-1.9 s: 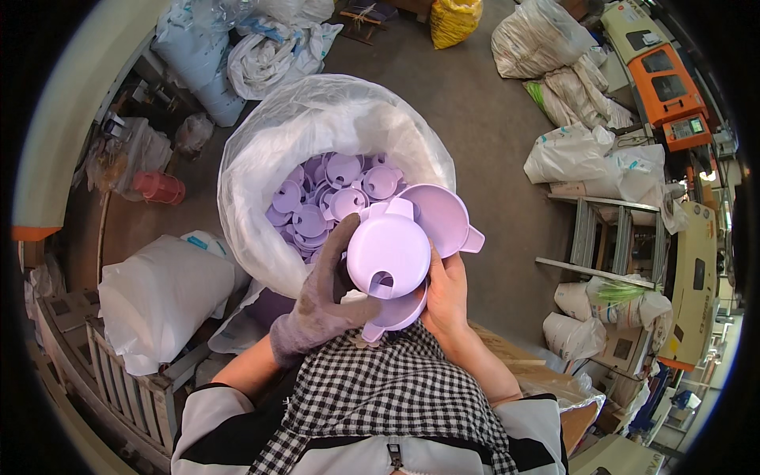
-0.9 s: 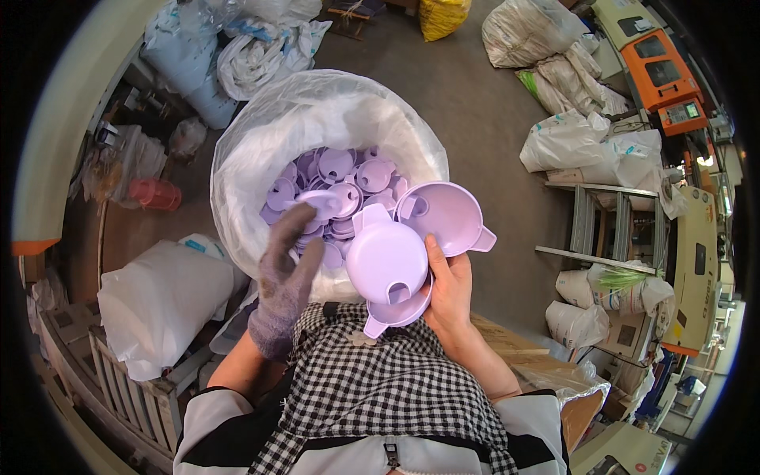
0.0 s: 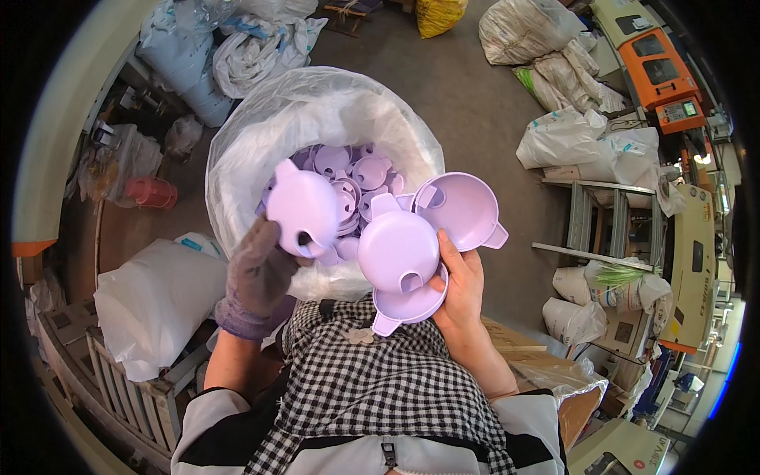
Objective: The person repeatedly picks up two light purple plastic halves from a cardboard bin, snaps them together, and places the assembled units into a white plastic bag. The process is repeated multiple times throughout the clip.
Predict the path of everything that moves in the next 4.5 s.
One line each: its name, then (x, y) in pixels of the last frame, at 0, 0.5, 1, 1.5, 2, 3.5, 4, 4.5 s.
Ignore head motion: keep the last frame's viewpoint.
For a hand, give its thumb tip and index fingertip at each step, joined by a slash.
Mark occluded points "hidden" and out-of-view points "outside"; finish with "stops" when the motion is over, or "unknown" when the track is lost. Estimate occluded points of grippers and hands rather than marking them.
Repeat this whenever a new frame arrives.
stack of light purple plastic lids: (425, 243) (431, 238) (442, 245) (451, 242) (455, 212) (411, 274) (398, 274) (400, 257)
light purple plastic lid: (398, 251) (385, 254) (364, 246) (356, 235) hidden hidden hidden hidden
left hand: (266, 226)/(294, 201) (353, 269)/(370, 245) (336, 264)/(361, 243) (315, 243)/(332, 235) (368, 312)/(376, 268) (327, 247)/(355, 255) (382, 295)/(380, 234) (383, 289)/(363, 224)
right hand: (445, 231)/(435, 217) (436, 233)/(428, 220) (453, 235)/(437, 229) (465, 231)/(442, 235) (456, 226)/(440, 218) (422, 282)/(437, 265) (408, 278)/(423, 268) (450, 247)/(433, 208)

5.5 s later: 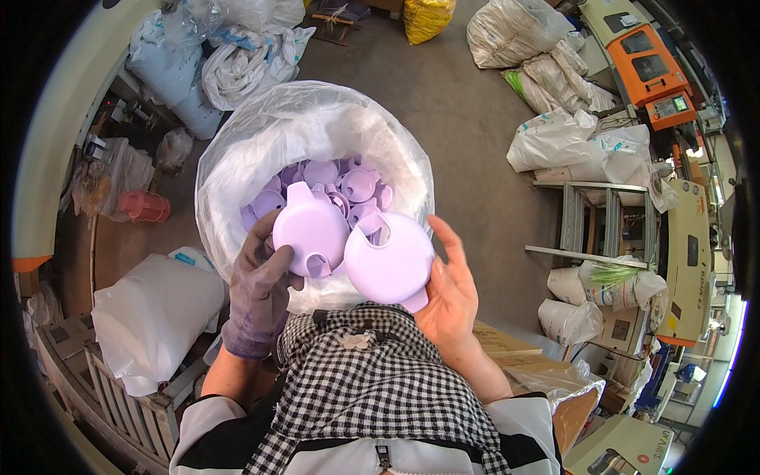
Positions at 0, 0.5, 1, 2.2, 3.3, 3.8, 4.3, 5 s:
stack of light purple plastic lids: (388, 258) (374, 244) hidden hidden hidden hidden hidden hidden
stack of light purple plastic lids: hidden hidden hidden (481, 357) (480, 359) (468, 354) (459, 348) (459, 352)
left hand: (287, 252)/(286, 216) (269, 243)/(278, 214) (411, 247)/(409, 203) (519, 392)/(530, 370) (512, 401)/(526, 386) (509, 405)/(519, 388) (510, 407)/(519, 391) (515, 407)/(526, 394)
right hand: (438, 257)/(430, 218) (421, 240)/(405, 215) (493, 385)/(509, 355) (508, 388)/(513, 384) (468, 378)/(493, 365) (485, 359)/(484, 362) (470, 353)/(476, 353) (464, 361)/(476, 350)

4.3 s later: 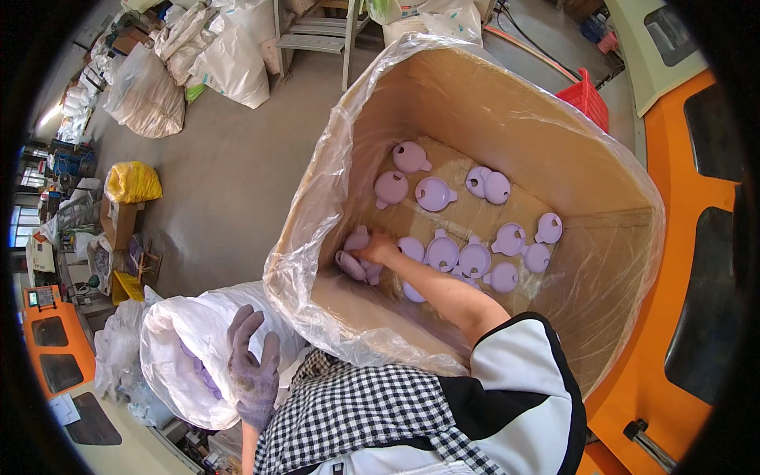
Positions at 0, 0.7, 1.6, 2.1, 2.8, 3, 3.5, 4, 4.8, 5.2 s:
stack of light purple plastic lids: (359, 252) (358, 256) (158, 333) (176, 387) (179, 381) (179, 380) (174, 381) (178, 379) (188, 388) (183, 390)
left hand: (271, 340)/(257, 317) (276, 331)/(260, 312) (136, 392)/(149, 340) (168, 414)/(167, 394) (183, 409)/(167, 399) (186, 406)/(167, 399) (188, 407)/(167, 401) (183, 406)/(174, 396) (196, 399)/(188, 389) (174, 412)/(183, 387)
right hand: (347, 255)/(374, 229) (354, 266)/(353, 240) (145, 362)/(125, 319) (150, 386)/(153, 375) (157, 373)/(156, 368) (156, 374)/(157, 369) (165, 394)/(148, 373) (171, 403)/(144, 366) (179, 418)/(159, 392) (163, 399)/(159, 387)

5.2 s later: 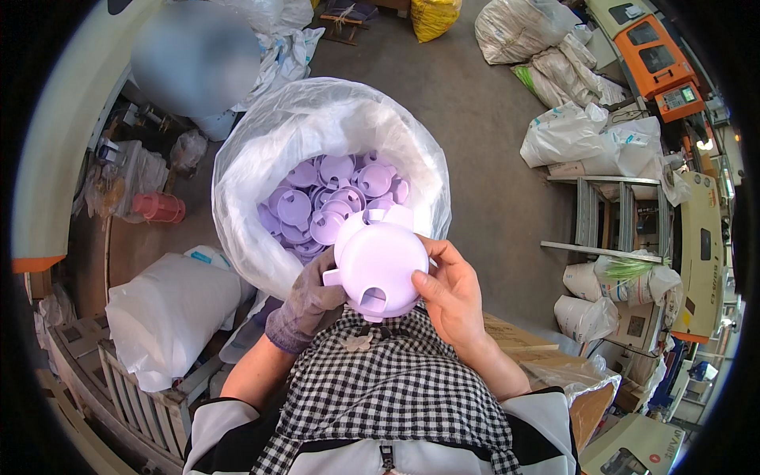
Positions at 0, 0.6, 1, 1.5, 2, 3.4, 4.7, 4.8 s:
stack of light purple plastic lids: (380, 266) (393, 248) (389, 245) (394, 256) (385, 270) (357, 254) hidden hidden
left hand: (357, 282)/(365, 247) (337, 271)/(365, 245) (338, 269)/(360, 243) (343, 307)/(371, 242) (339, 312)/(363, 244) (328, 266)/(323, 223) (297, 184)/(295, 173) (341, 192)/(343, 168)
right hand: (409, 278)/(415, 251) (467, 222)/(433, 203) (460, 204)/(432, 185) (466, 217)/(437, 197) (445, 216)/(418, 197) (422, 209)/(396, 199) (487, 343)/(490, 327) (517, 393)/(521, 378)

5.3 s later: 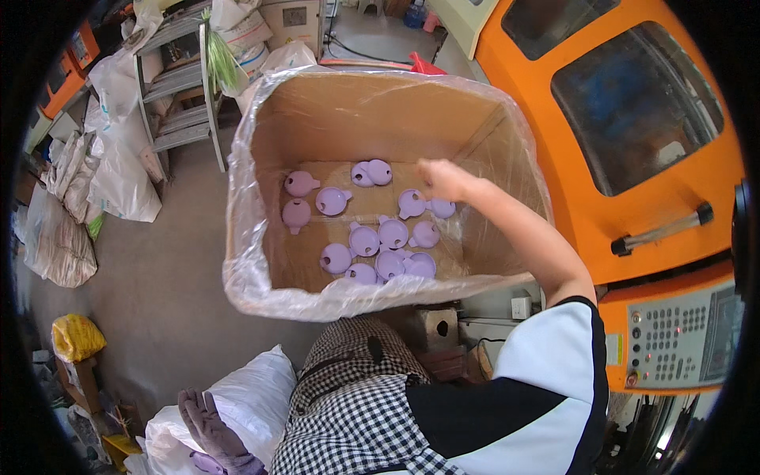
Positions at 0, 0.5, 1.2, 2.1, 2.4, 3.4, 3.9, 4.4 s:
stack of light purple plastic lids: (424, 234) (417, 240) (395, 232) (361, 249) (362, 248) (388, 279) (425, 279) (400, 263)
left hand: (192, 416)/(181, 392) (215, 381)/(209, 364) (232, 355)/(233, 340) (245, 351)/(243, 340) (245, 359)/(244, 348) (259, 341)/(256, 334) (262, 332)/(256, 325) (259, 342)/(257, 332)
right hand: (423, 196)/(417, 173) (427, 255)/(414, 223) (412, 240)/(404, 230) (362, 253)/(354, 222) (365, 255)/(354, 230) (390, 284)/(384, 264) (430, 282)/(418, 265) (406, 262)/(396, 264)

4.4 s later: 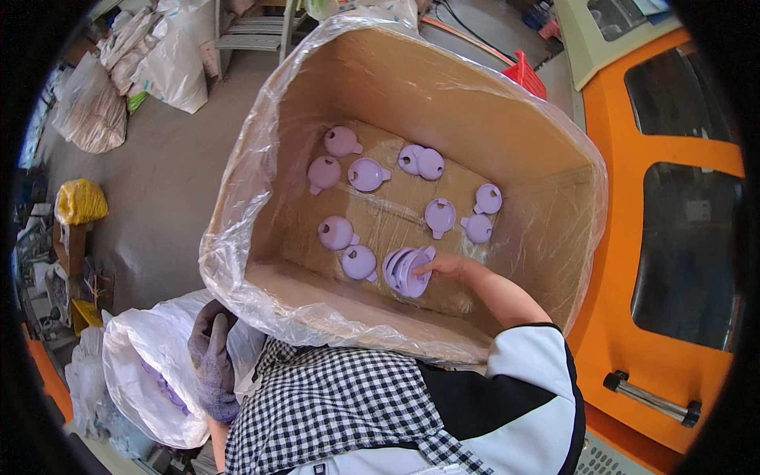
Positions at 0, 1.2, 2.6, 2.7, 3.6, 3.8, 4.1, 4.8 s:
stack of light purple plastic lids: (407, 271) (155, 417) (153, 446) (155, 445) (175, 457) (182, 449) (184, 453) (167, 436)
light purple plastic lid: hidden hidden (134, 409) (136, 410) (106, 384) (107, 395) (108, 401) (122, 369)
left hand: (222, 317)/(226, 301) (151, 429)/(145, 412) (153, 456)/(144, 431) (153, 454)/(146, 432) (162, 441)/(156, 444) (171, 434)/(162, 436) (176, 437)/(162, 438) (171, 448)/(162, 430)
right hand: (413, 273)/(404, 267) (162, 424)/(148, 391) (145, 412)/(120, 395) (145, 409)/(119, 396) (108, 390)/(118, 394) (108, 398)/(121, 406) (106, 404)/(125, 415) (131, 381)/(139, 384)

